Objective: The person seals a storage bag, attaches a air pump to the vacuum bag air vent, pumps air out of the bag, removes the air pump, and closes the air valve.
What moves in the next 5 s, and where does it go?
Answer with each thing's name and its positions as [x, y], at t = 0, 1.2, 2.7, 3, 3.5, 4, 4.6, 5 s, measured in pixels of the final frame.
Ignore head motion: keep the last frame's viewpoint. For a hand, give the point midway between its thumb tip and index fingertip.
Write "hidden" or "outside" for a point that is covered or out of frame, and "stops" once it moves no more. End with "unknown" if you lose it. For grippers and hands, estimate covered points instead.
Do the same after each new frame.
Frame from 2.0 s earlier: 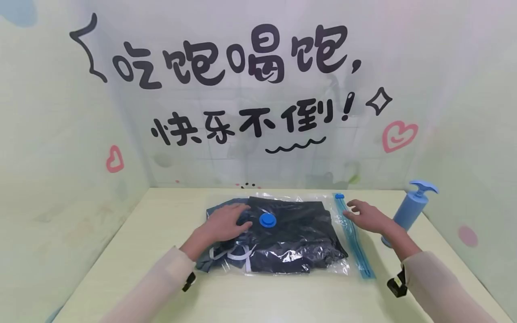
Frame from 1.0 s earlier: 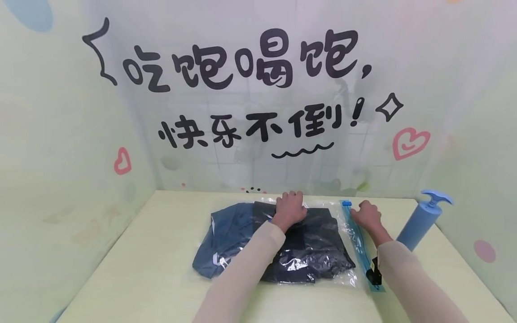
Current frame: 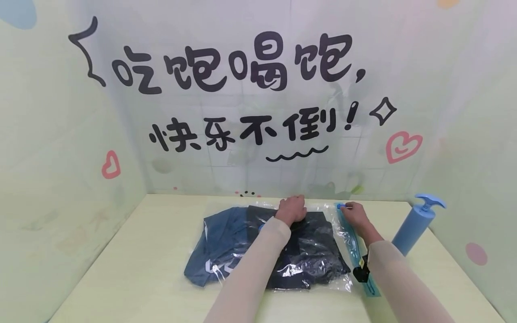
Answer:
left hand: [296, 205] [310, 204] [317, 206] [317, 207] [324, 204] [328, 202] stops

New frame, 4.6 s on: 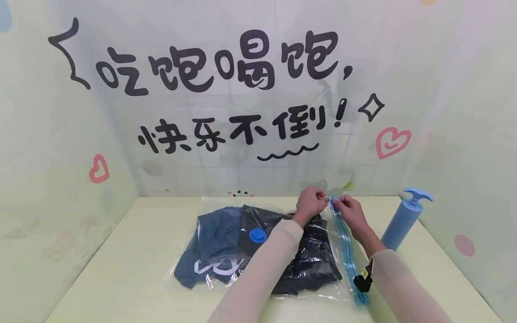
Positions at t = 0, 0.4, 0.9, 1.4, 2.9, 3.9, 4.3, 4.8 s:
small blue zipper slider clip: [332, 201] [332, 202] [334, 202] [337, 201] [336, 208] [336, 209] [336, 213] [337, 215]
right hand: [327, 201] [325, 201] [325, 203] [328, 204] [328, 208] [328, 210] [329, 214] [330, 216]

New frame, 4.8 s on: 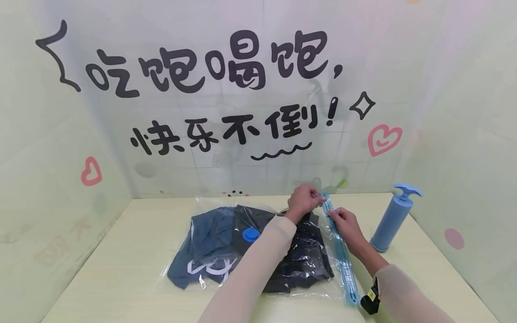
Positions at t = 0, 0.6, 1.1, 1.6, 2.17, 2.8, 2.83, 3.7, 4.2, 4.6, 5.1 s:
small blue zipper slider clip: [330, 213] [331, 214] [330, 215] [332, 218] [332, 224] [334, 233] [334, 233] [340, 245] [341, 251] [344, 260] [346, 273]
right hand: [324, 214] [321, 216] [320, 217] [322, 220] [323, 225] [328, 234] [328, 234] [334, 247] [337, 252] [340, 259] [346, 271]

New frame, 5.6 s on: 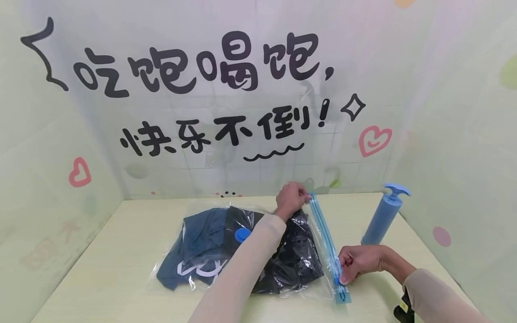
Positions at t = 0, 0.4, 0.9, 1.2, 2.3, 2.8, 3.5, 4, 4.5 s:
small blue zipper slider clip: [339, 280] [339, 285] [343, 290] stops
left hand: [301, 198] [302, 198] [303, 199] [303, 199] [298, 197] [260, 216] [236, 224] [235, 225] [233, 233]
right hand: [339, 277] [341, 279] [344, 283] [345, 281] [331, 256] [318, 228] [285, 227] [284, 224] [285, 228]

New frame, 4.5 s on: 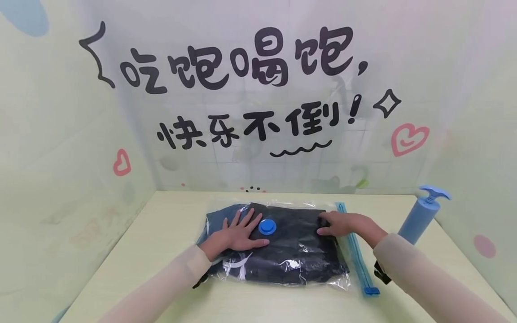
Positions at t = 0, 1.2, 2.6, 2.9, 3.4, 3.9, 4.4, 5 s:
right hand: [309, 225] [256, 226] [254, 229] [254, 229] [255, 230] [256, 230] [258, 230] [255, 226]

